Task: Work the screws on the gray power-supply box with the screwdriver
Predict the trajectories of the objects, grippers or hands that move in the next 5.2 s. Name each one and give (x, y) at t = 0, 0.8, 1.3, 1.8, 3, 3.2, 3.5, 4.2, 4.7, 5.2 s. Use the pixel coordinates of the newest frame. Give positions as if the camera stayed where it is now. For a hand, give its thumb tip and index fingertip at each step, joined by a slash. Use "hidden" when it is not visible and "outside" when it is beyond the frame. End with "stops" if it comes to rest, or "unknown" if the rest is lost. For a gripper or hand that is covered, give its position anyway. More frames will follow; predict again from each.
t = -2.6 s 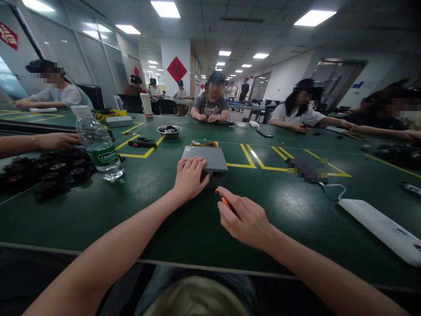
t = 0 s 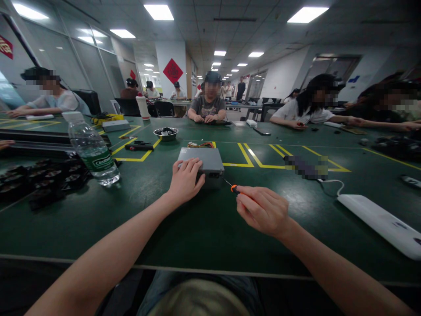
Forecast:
orange and black screwdriver: (237, 191) (229, 195) (230, 196) (233, 193) (231, 194) (235, 192) (232, 192) (235, 199) (224, 196) (223, 192)
right hand: (241, 201)/(238, 200) (229, 207)/(220, 204) (229, 207)/(220, 204) (232, 203)/(222, 199) (236, 204)/(224, 198) (237, 201)/(229, 194) (237, 202)/(227, 196) (237, 212)/(232, 207) (229, 207)/(223, 206) (227, 204)/(221, 202)

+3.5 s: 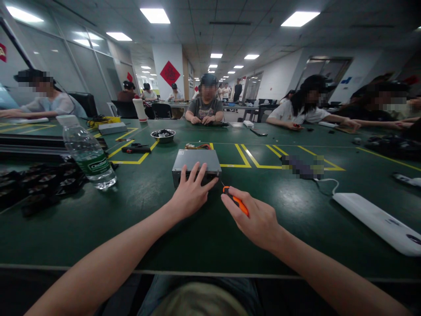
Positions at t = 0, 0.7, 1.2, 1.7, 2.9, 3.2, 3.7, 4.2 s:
orange and black screwdriver: (229, 193) (231, 201) (221, 197) (220, 194) (211, 192) (214, 196) (209, 199) (211, 199)
left hand: (206, 192)/(218, 179) (206, 192)/(218, 180) (196, 178)/(202, 171) stops
right hand: (234, 204)/(223, 197) (234, 213)/(228, 208) (226, 209)/(219, 207) (224, 205)/(218, 203) (208, 208)/(210, 196) (216, 209)/(216, 200) (210, 213)/(207, 203) (214, 216)/(208, 205)

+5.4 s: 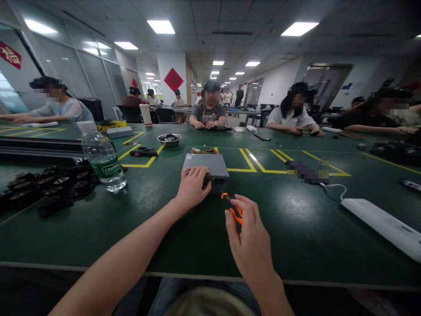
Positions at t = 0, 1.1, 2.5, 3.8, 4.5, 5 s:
orange and black screwdriver: (228, 201) (226, 202) (243, 205) stops
right hand: (230, 213)/(230, 203) (228, 217)/(226, 207) (250, 219)/(247, 209) (249, 216)/(246, 208) stops

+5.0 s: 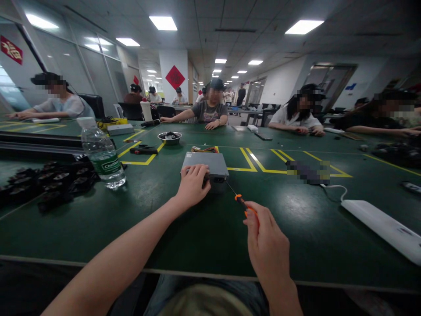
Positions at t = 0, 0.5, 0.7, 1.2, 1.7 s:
left hand: (207, 181)/(210, 173) (209, 182)/(211, 174) (211, 184)/(213, 173) (212, 192)/(223, 183) (212, 193)/(226, 182)

